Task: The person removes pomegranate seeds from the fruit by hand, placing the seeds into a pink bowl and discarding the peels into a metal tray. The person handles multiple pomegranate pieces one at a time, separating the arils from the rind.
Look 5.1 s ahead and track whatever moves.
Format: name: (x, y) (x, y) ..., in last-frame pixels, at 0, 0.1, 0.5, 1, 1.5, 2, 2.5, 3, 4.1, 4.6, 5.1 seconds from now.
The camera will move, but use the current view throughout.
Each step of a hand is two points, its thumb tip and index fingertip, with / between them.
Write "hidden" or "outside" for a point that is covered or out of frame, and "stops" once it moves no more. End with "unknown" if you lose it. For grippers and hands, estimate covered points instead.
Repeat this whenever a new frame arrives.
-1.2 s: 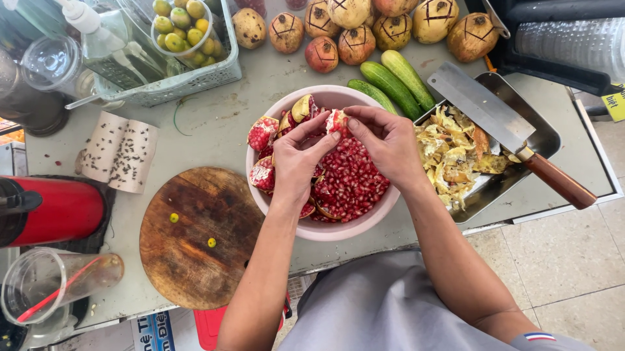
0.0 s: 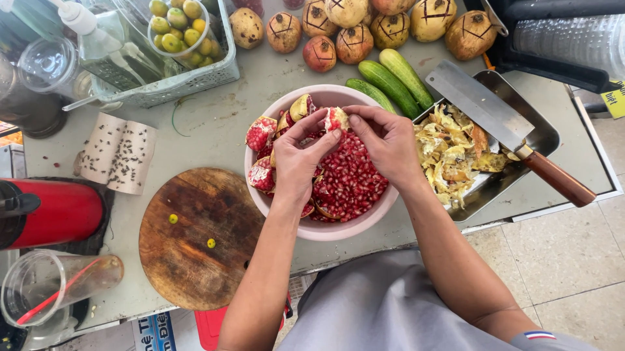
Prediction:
left hand: (336, 135)/(328, 110) (332, 133)/(324, 110) (332, 132)/(322, 112) (332, 135)/(321, 110) (330, 134)/(322, 116) (328, 130)/(323, 117) (322, 127)/(329, 118) (326, 129)/(335, 122) (334, 135)/(338, 122) (326, 127)/(332, 127) (335, 138)/(331, 117)
right hand: (352, 119)/(345, 111) (356, 118)/(347, 110) (347, 124)/(344, 114) (353, 122)/(345, 113) (351, 123)/(345, 114) (351, 122)/(347, 113) (358, 119)/(347, 114) (352, 124)/(348, 117) (356, 121)/(349, 112) (345, 137)/(341, 114) (341, 132)/(339, 114)

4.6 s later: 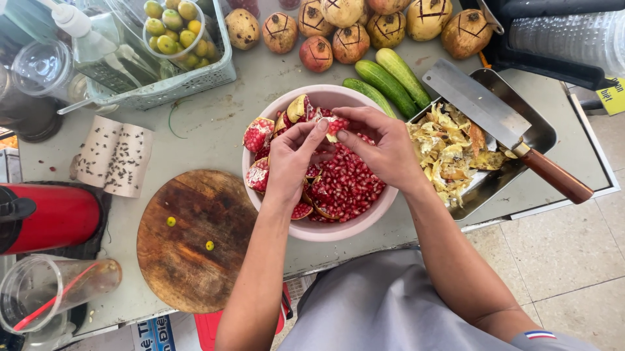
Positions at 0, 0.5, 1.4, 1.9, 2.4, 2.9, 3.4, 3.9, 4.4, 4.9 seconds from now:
small pomegranate piece with pale pith: (335, 128) (330, 130) (325, 136) (326, 140) (330, 142) (326, 128) (328, 135) (327, 136) (329, 140) (329, 131)
left hand: (322, 126)/(328, 126) (331, 137)/(327, 116) (322, 142)/(319, 120) (323, 140)/(322, 123) (321, 138)/(324, 128) (308, 127)/(322, 126) (334, 146)/(334, 130) (329, 149)/(330, 134) (330, 151)/(333, 134) (323, 144)/(322, 127)
right hand: (341, 136)/(337, 113) (337, 131)/(335, 113) (348, 119)/(338, 110) (333, 140)/(331, 126) (344, 124)/(337, 120) (339, 134)/(337, 116) (334, 131)/(334, 116) (352, 116)/(340, 112) (337, 131)/(334, 127) (352, 118)/(343, 109)

